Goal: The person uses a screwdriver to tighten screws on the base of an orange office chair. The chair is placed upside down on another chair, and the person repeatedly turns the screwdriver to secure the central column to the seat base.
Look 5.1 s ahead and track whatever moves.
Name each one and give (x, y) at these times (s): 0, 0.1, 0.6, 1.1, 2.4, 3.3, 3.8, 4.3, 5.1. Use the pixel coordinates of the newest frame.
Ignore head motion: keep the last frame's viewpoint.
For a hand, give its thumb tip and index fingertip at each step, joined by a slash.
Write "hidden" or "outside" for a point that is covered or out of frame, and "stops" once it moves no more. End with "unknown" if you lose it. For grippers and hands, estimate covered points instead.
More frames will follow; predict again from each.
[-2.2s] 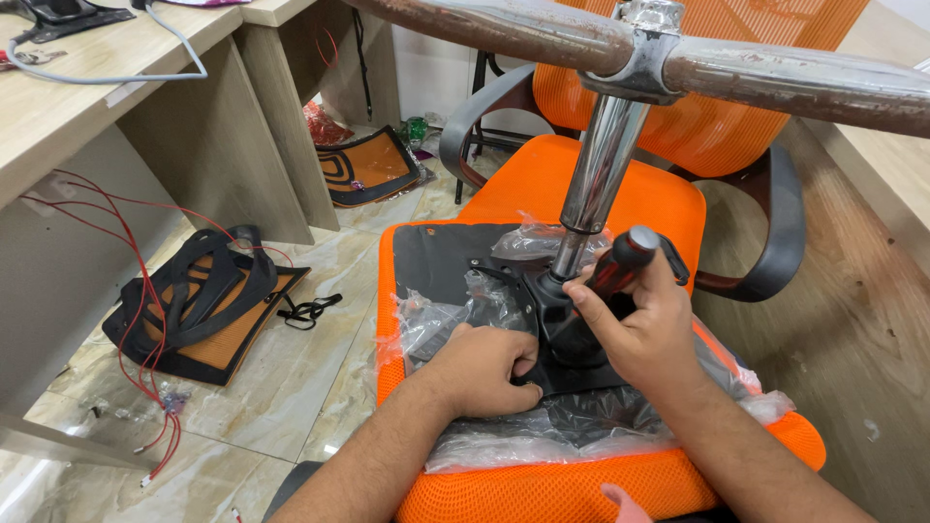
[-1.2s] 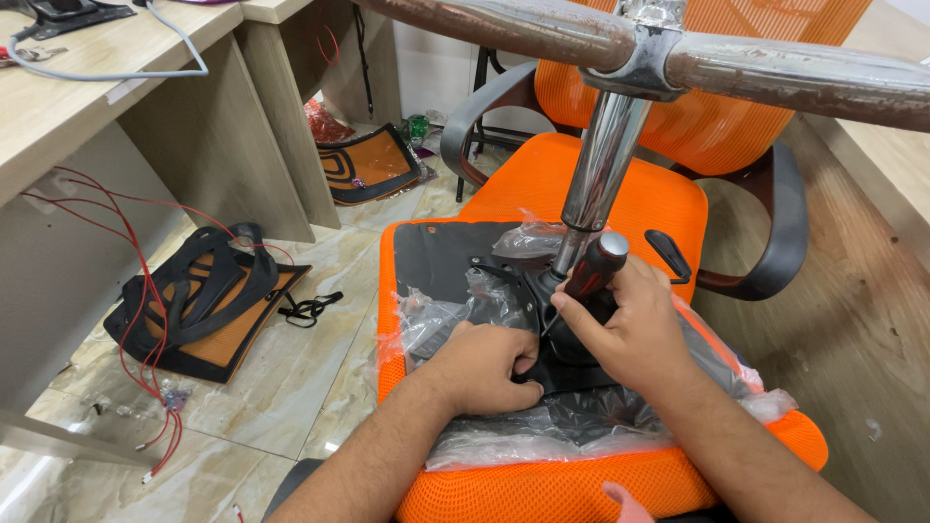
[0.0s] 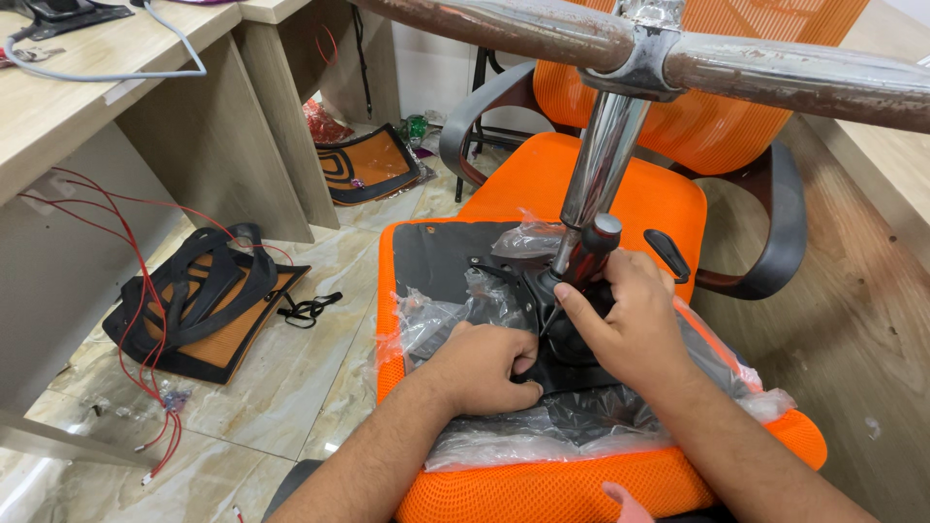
red and black screwdriver: (581, 266) (591, 271) (571, 289) (625, 282) (631, 292) (589, 290) (587, 287) (631, 292) (607, 289)
right hand: (564, 292)/(584, 278) (568, 291)/(586, 278) (546, 311)/(560, 289) (597, 278)/(617, 258) (605, 285)/(616, 276) (558, 302)/(578, 280) (554, 304)/(580, 290) (603, 283)/(628, 272) (583, 298)/(591, 278)

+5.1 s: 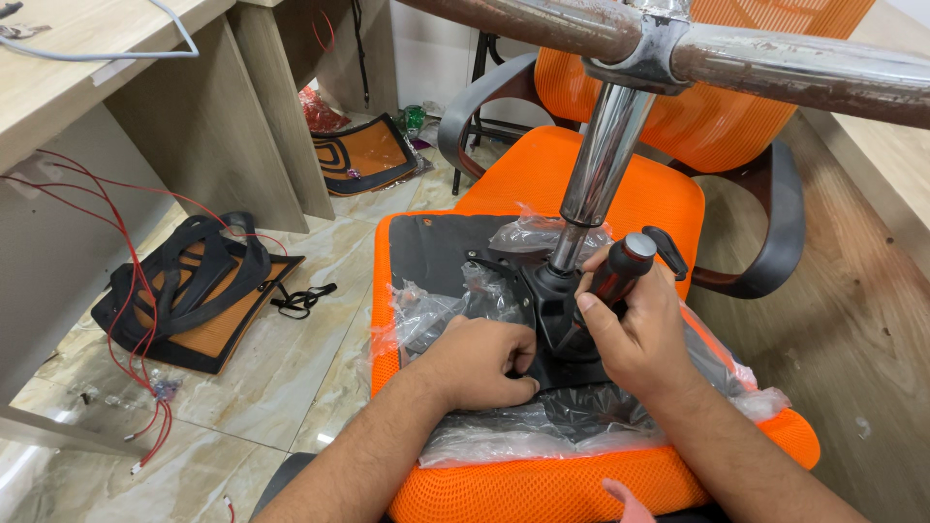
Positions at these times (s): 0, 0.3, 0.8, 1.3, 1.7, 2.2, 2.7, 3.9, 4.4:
red and black screwdriver: (607, 285) (634, 280) (611, 278) (595, 280) (651, 283) (636, 279) (621, 282) (592, 269) (593, 268)
right hand: (583, 294)/(591, 273) (611, 279)/(627, 260) (588, 281)/(606, 269) (572, 287)/(591, 282) (630, 287)/(641, 268) (604, 282)/(619, 267) (592, 288)/(605, 275) (570, 290)/(587, 272) (573, 283)/(589, 275)

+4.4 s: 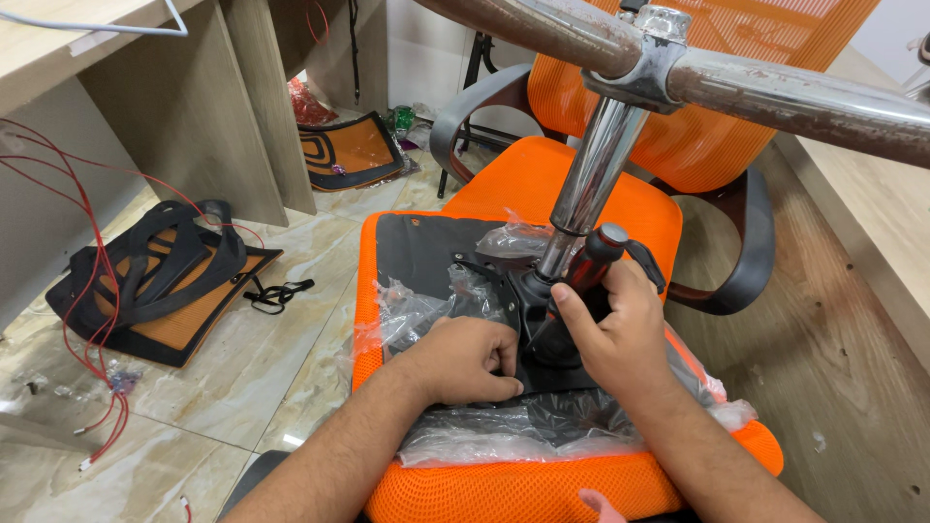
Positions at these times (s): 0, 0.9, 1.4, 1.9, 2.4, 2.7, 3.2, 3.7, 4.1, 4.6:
red and black screwdriver: (583, 275) (605, 284) (595, 281) (587, 281) (584, 282) (602, 284) (583, 280) (574, 281) (605, 285) (587, 286)
right hand: (562, 289)/(578, 282) (587, 287)/(592, 280) (573, 288)/(585, 281) (561, 294)/(581, 281) (563, 295)/(581, 277) (577, 290)/(591, 282) (559, 295)/(578, 284) (557, 301)/(575, 285) (589, 287)/(595, 278) (567, 294)/(580, 286)

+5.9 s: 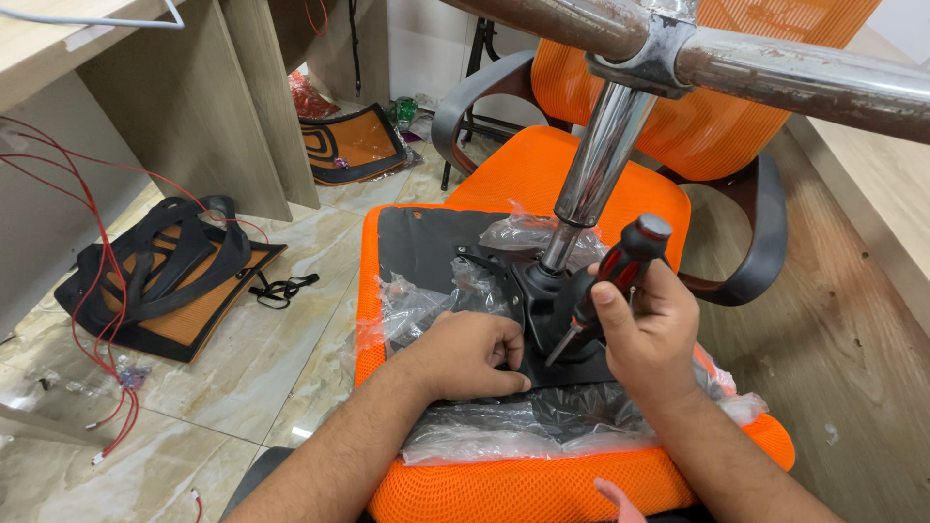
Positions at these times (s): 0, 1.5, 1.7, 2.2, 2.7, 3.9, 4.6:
red and black screwdriver: (610, 280) (597, 282) (597, 282) (599, 278) (591, 271) (585, 269) (581, 268)
right hand: (600, 289)/(600, 273) (593, 285)/(594, 276) (591, 285)/(593, 278) (598, 280)/(593, 270) (575, 284)/(598, 229) (573, 285)/(602, 215) (563, 296)/(615, 216)

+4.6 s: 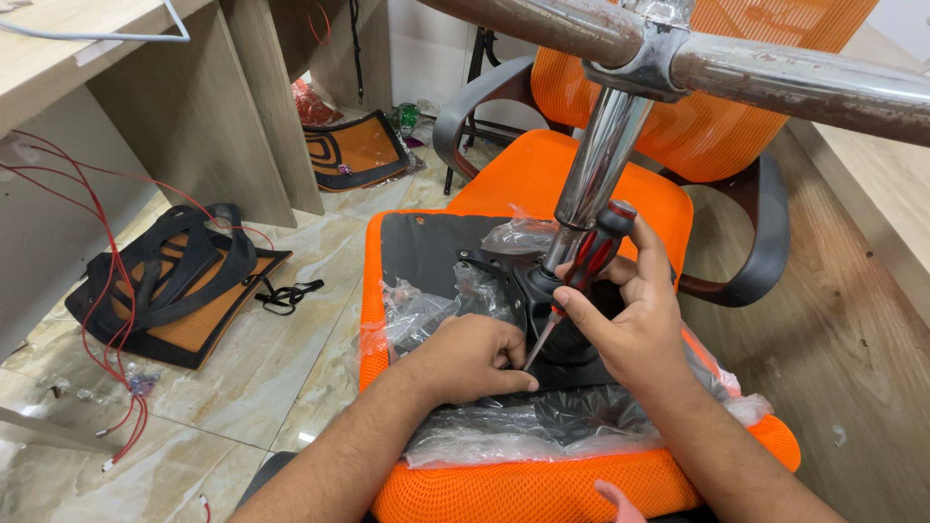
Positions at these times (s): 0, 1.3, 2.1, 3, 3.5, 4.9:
right hand: (563, 298)/(614, 218) (572, 297)/(592, 238) (571, 293)/(630, 208) (607, 248)/(558, 234) (624, 229)/(567, 254) (616, 241)/(556, 259)

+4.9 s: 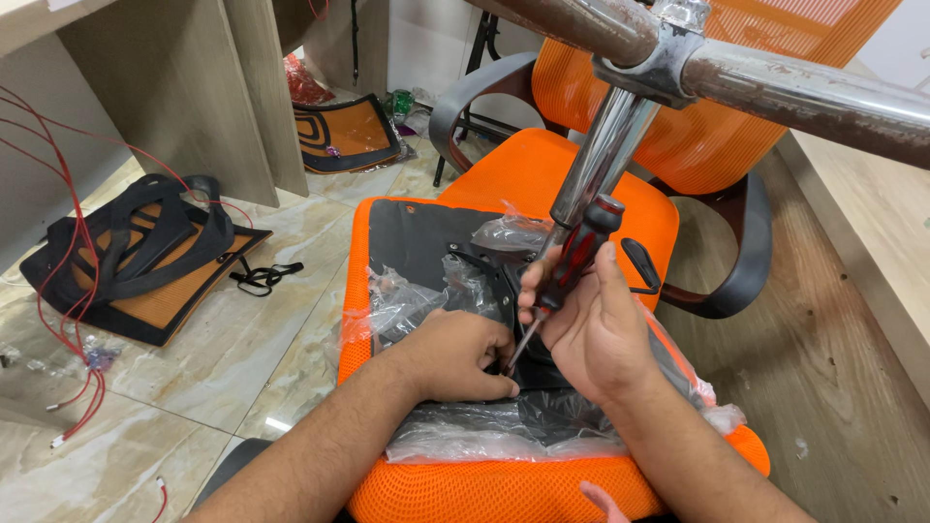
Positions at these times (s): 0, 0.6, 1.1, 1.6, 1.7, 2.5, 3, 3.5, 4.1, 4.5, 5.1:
right hand: (615, 245)/(554, 259) (607, 245)/(545, 244) (615, 248)/(553, 259) (613, 252)/(552, 265) (632, 250)/(553, 265) (620, 250)/(565, 260) (638, 252)/(569, 267) (635, 253)/(572, 263) (627, 250)/(569, 262) (624, 248)/(568, 265) (609, 260)/(550, 255)

